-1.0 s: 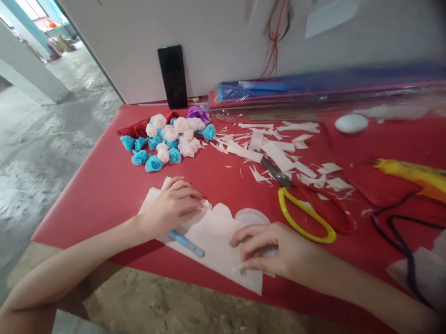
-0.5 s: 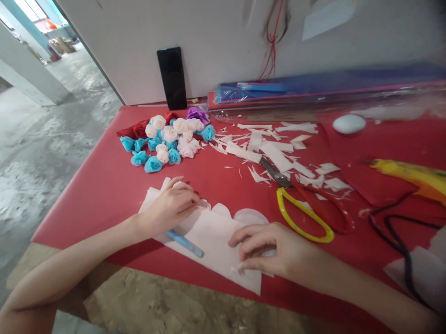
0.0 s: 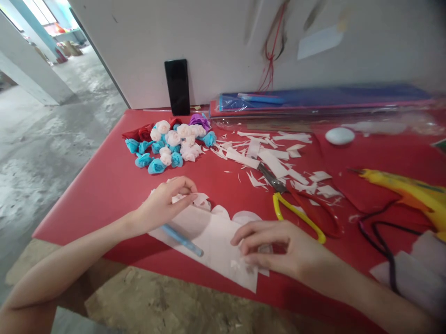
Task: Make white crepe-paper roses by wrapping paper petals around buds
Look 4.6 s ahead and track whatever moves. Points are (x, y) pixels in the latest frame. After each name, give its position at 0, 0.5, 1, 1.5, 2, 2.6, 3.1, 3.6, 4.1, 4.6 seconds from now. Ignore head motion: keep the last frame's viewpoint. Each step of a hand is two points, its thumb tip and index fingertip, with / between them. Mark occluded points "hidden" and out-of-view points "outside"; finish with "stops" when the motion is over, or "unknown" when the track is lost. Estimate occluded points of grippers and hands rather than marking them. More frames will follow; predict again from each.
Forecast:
white crepe-paper rose bud: (241, 264) (296, 241) (299, 224) (293, 221) (293, 224) (326, 264) (305, 231) (296, 224) (294, 230) (278, 212)
white crepe-paper petal: (200, 199) (291, 218) (295, 212) (288, 214) (283, 216) (296, 219) (301, 222) (292, 216) (288, 211) (272, 200)
left hand: (196, 193)/(194, 196) (283, 213)/(278, 214) (292, 217)/(314, 219) (303, 222)/(305, 227) (292, 224)/(300, 237) (293, 221)/(296, 224) (295, 228)/(311, 228) (290, 221)/(300, 228) (287, 215)/(278, 221) (276, 208)/(271, 205)
right hand: (239, 256)/(243, 265) (292, 232)/(298, 238) (298, 222)/(301, 228) (292, 222)/(295, 222) (295, 229)/(288, 231) (311, 245)/(313, 251) (297, 225)/(300, 227) (297, 221)/(303, 219) (293, 224)/(301, 229) (285, 217)/(289, 218)

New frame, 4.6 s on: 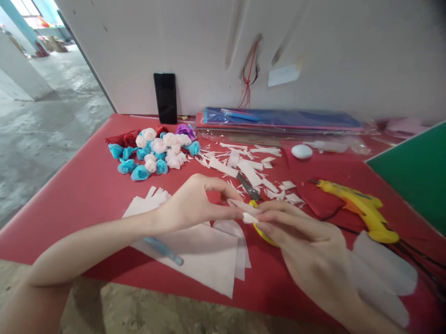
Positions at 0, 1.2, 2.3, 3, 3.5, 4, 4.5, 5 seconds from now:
white crepe-paper rose bud: (248, 218) (243, 246) (250, 267) (249, 257) (249, 239) (283, 227) (272, 229) (258, 228)
white crepe-paper petal: (244, 207) (251, 251) (258, 273) (256, 261) (254, 245) (277, 235) (268, 225) (264, 217)
left hand: (246, 214)/(243, 212) (229, 220)/(230, 223) (226, 225)/(236, 226) (224, 222)/(236, 230) unknown
right hand: (254, 222)/(257, 223) (247, 244)/(246, 245) (256, 266)/(255, 267) (253, 254)/(252, 256) (247, 235)/(251, 239) (286, 228)/(290, 228) (274, 230)/(282, 234) (260, 227)/(261, 231)

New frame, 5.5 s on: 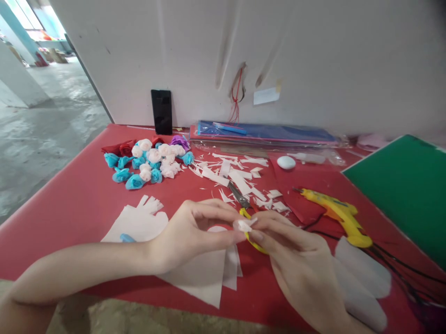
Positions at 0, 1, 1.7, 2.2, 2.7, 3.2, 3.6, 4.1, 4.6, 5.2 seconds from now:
white crepe-paper rose bud: (244, 227) (245, 230) (245, 240) (246, 242) (248, 246) (243, 246) (236, 250) (232, 260) (225, 263) (224, 255)
white crepe-paper petal: (245, 223) (242, 239) (243, 248) (245, 250) (248, 253) (248, 252) (243, 256) (240, 269) (234, 274) (231, 265)
left hand: (242, 235)/(253, 225) (239, 238)/(246, 234) (240, 246)/(250, 245) (240, 249)/(250, 248) (242, 250)/(255, 253) (243, 251)/(245, 248) (238, 258)/(241, 250) (243, 267)/(235, 263) (228, 265)/(236, 270) (234, 263)/(235, 260)
right hand: (245, 230)/(250, 235) (245, 234)/(244, 230) (248, 243)/(253, 241) (249, 244)/(253, 240) (251, 249)/(254, 250) (235, 261)/(246, 248) (239, 256)/(239, 259) (236, 271)/(237, 271) (231, 271)/(233, 275) (230, 266)/(234, 256)

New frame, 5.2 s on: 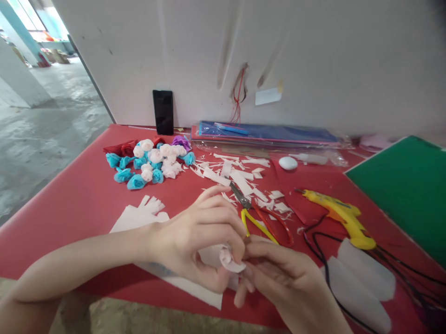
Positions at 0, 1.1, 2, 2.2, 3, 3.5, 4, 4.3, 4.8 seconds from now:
white crepe-paper rose bud: (226, 256) (237, 248) (244, 251) (242, 253) (244, 254) (253, 251) (251, 251) (250, 258) (259, 267)
white crepe-paper petal: (233, 265) (243, 255) (246, 258) (245, 258) (246, 257) (254, 254) (252, 254) (251, 261) (262, 268)
left hand: (236, 264)/(237, 261) (249, 257)/(242, 251) (251, 259)/(244, 256) (251, 265)/(243, 258) (249, 259)/(246, 259) (242, 254)/(248, 254) (232, 244)/(241, 251) (239, 260)/(239, 262) (245, 254)/(243, 266)
right hand: (232, 267)/(236, 257) (243, 259)/(245, 259) (241, 258)/(243, 259) (238, 267)/(245, 261) (242, 263)/(244, 266) (254, 261)/(249, 260) (250, 258)/(246, 257) (253, 268)/(243, 261) (252, 269)/(250, 275)

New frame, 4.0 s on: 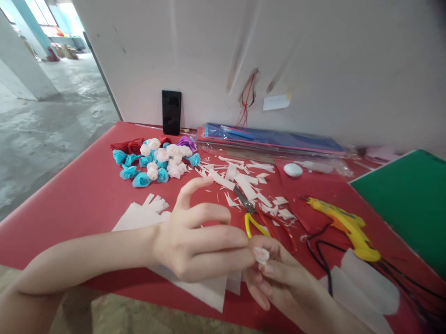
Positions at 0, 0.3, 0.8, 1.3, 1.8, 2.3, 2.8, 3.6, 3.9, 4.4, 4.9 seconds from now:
white crepe-paper rose bud: (261, 255) (260, 262) (269, 272) (263, 279) (260, 283) (259, 302) (255, 309) (259, 307) (251, 296) (244, 304) (243, 305)
white crepe-paper petal: (262, 258) (261, 265) (272, 273) (265, 282) (261, 286) (262, 305) (257, 312) (261, 309) (252, 299) (245, 306) (244, 307)
left hand: (243, 247)/(252, 255) (250, 263)/(249, 266) (256, 258)/(253, 270) (252, 263)/(249, 275) (255, 267)/(250, 285) (261, 282)/(248, 292) (259, 289)/(252, 304) (247, 292)/(247, 299) (259, 285)/(246, 289) (244, 298)/(241, 297) (245, 296)/(237, 294)
right hand: (259, 262)/(256, 261) (262, 272)/(252, 265) (261, 273)/(259, 279) (254, 284)/(252, 281) (257, 285)/(248, 285) (257, 299)/(257, 308) (254, 310)/(248, 305) (259, 307)/(252, 302) (257, 296)/(251, 298) (252, 305)/(247, 306) (254, 309)/(245, 307)

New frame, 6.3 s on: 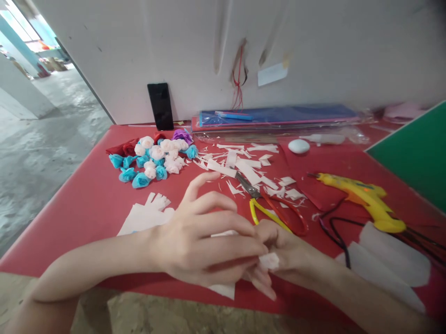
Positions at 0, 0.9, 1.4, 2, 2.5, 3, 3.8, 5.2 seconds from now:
white crepe-paper rose bud: (269, 262) (266, 254) (261, 257) (260, 252) (257, 248) (255, 246) (249, 237) (249, 236)
white crepe-paper petal: (271, 263) (267, 256) (262, 259) (261, 253) (259, 249) (257, 248) (250, 239) (250, 238)
left hand: (253, 255)/(260, 249) (254, 250)/(250, 248) (240, 246)/(238, 262) (242, 249)/(248, 252) (247, 243)/(245, 246) (248, 240)/(246, 249) (240, 234)/(232, 240) (252, 255)/(238, 243)
right hand: (262, 262)/(262, 275) (261, 259)/(252, 257) (257, 264)/(251, 264) (255, 255)/(251, 259) (256, 250)/(249, 250) (254, 252)/(248, 249) (248, 249)/(245, 251) (245, 244)/(253, 265)

